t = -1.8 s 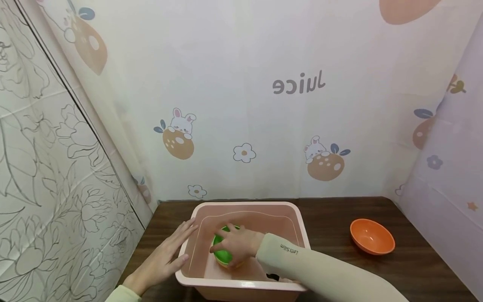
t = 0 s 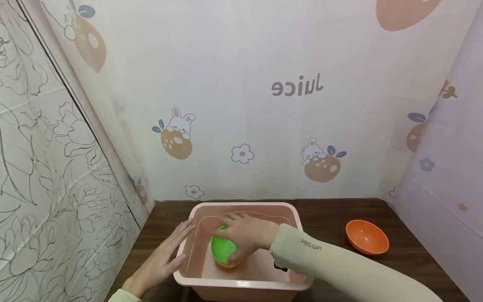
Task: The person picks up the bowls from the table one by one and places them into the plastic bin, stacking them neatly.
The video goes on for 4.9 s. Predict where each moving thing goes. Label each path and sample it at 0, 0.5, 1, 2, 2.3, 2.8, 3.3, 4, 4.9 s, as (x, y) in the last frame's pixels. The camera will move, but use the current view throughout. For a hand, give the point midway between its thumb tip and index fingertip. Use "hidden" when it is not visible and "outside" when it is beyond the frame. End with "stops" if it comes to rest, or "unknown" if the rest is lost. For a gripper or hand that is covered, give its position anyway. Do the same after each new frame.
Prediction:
right hand: (223, 250) (246, 227) (275, 208) (317, 211) (324, 210) (334, 211) (341, 220) (344, 231) (347, 238)

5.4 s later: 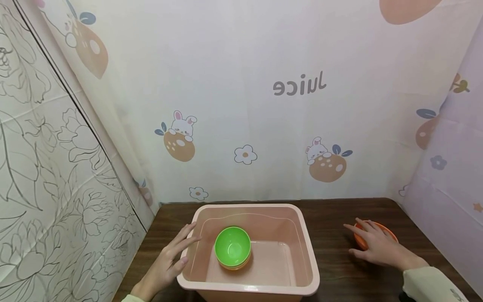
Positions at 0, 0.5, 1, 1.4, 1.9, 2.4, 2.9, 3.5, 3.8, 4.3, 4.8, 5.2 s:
orange plastic bowl: (376, 238) (376, 238) (377, 238) (377, 237) (375, 238) (375, 238) (375, 239) (376, 236) (375, 234) (368, 228) (363, 226) (360, 225)
right hand: (355, 240) (358, 241) (363, 240) (364, 239) (366, 240) (367, 241) (367, 241) (368, 238) (367, 235) (361, 233) (356, 232) (352, 231)

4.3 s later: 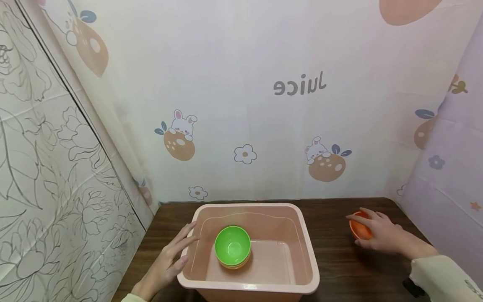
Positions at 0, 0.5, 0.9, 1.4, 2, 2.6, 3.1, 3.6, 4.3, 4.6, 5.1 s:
orange plastic bowl: (368, 227) (362, 225) (359, 224) (354, 222) (349, 216) (341, 208) (332, 200) (321, 195) (298, 192) (287, 193) (269, 199)
right hand: (360, 232) (355, 231) (351, 230) (346, 229) (342, 223) (333, 213) (325, 206) (314, 201) (292, 199) (281, 202) (263, 209)

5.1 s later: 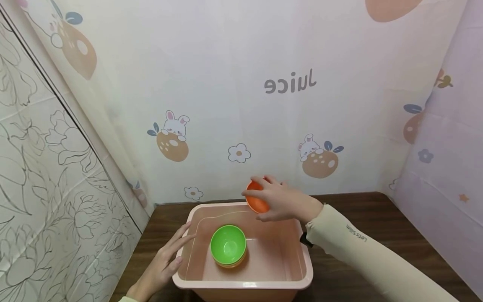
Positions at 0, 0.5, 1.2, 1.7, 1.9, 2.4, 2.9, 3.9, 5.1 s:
orange plastic bowl: (262, 197) (251, 203) (242, 210) (238, 218) (236, 221) (233, 225) (231, 228) (227, 239) (224, 242)
right hand: (257, 207) (247, 213) (237, 222) (233, 231) (231, 233) (228, 238) (226, 241) (221, 253) (218, 261)

